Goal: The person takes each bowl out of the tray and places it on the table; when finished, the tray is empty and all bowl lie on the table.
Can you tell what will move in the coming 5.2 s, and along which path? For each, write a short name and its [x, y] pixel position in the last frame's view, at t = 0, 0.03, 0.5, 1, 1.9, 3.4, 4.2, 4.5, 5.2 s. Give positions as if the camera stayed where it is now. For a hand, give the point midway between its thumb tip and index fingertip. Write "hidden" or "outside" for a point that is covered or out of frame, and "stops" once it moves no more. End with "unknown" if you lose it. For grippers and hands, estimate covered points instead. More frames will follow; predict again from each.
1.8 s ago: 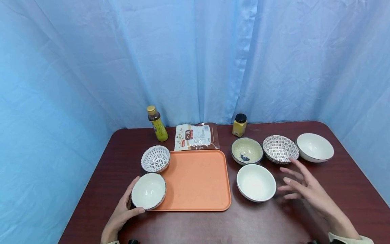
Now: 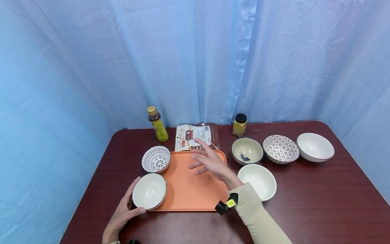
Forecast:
white bowl with radial dash pattern: [156, 160] [156, 160] [156, 160] [156, 160] [156, 160] [175, 154] [200, 157] [212, 158] [244, 160]
right hand: [196, 146] [194, 146] [182, 153] [177, 153] [167, 154] [187, 148] [212, 150] [225, 152] [257, 153]

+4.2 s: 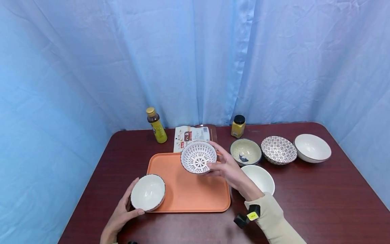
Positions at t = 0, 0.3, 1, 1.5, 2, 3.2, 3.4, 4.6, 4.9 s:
white bowl with radial dash pattern: [199, 158] [211, 159] [242, 160] [266, 162] [293, 170] [296, 183] stops
right hand: [211, 151] [224, 153] [255, 154] [281, 158] [308, 169] [311, 182] [311, 182] [349, 169] [319, 160]

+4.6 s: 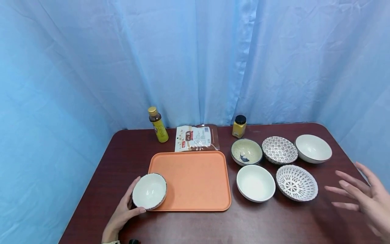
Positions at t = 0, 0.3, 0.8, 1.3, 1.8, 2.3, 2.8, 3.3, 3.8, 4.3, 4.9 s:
white bowl with dark speckled rim: [149, 192] [149, 192] [149, 192] [149, 192] [149, 192] [149, 192] [150, 192] [158, 185] [174, 174] [193, 168] [227, 159]
left hand: [147, 188] [147, 188] [147, 189] [147, 189] [146, 189] [146, 189] [146, 189] [146, 188] [148, 188] [151, 189] [157, 193]
right hand: [350, 170] [319, 160] [240, 161] [195, 171] [176, 175] [166, 177] [162, 179] [171, 175] [187, 164] [207, 158] [241, 151]

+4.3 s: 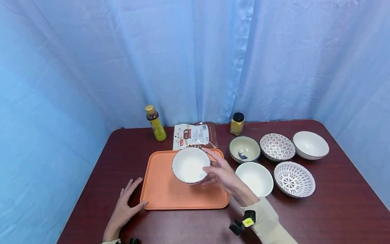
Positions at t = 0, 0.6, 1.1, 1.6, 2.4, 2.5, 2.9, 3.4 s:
white bowl with dark speckled rim: [191, 166] [225, 157] [257, 155] [296, 156] [342, 169] [341, 171] [337, 177] [334, 176]
left hand: [149, 188] [155, 192] stops
right hand: [205, 157] [239, 149] [273, 151] [314, 155] [360, 171] unknown

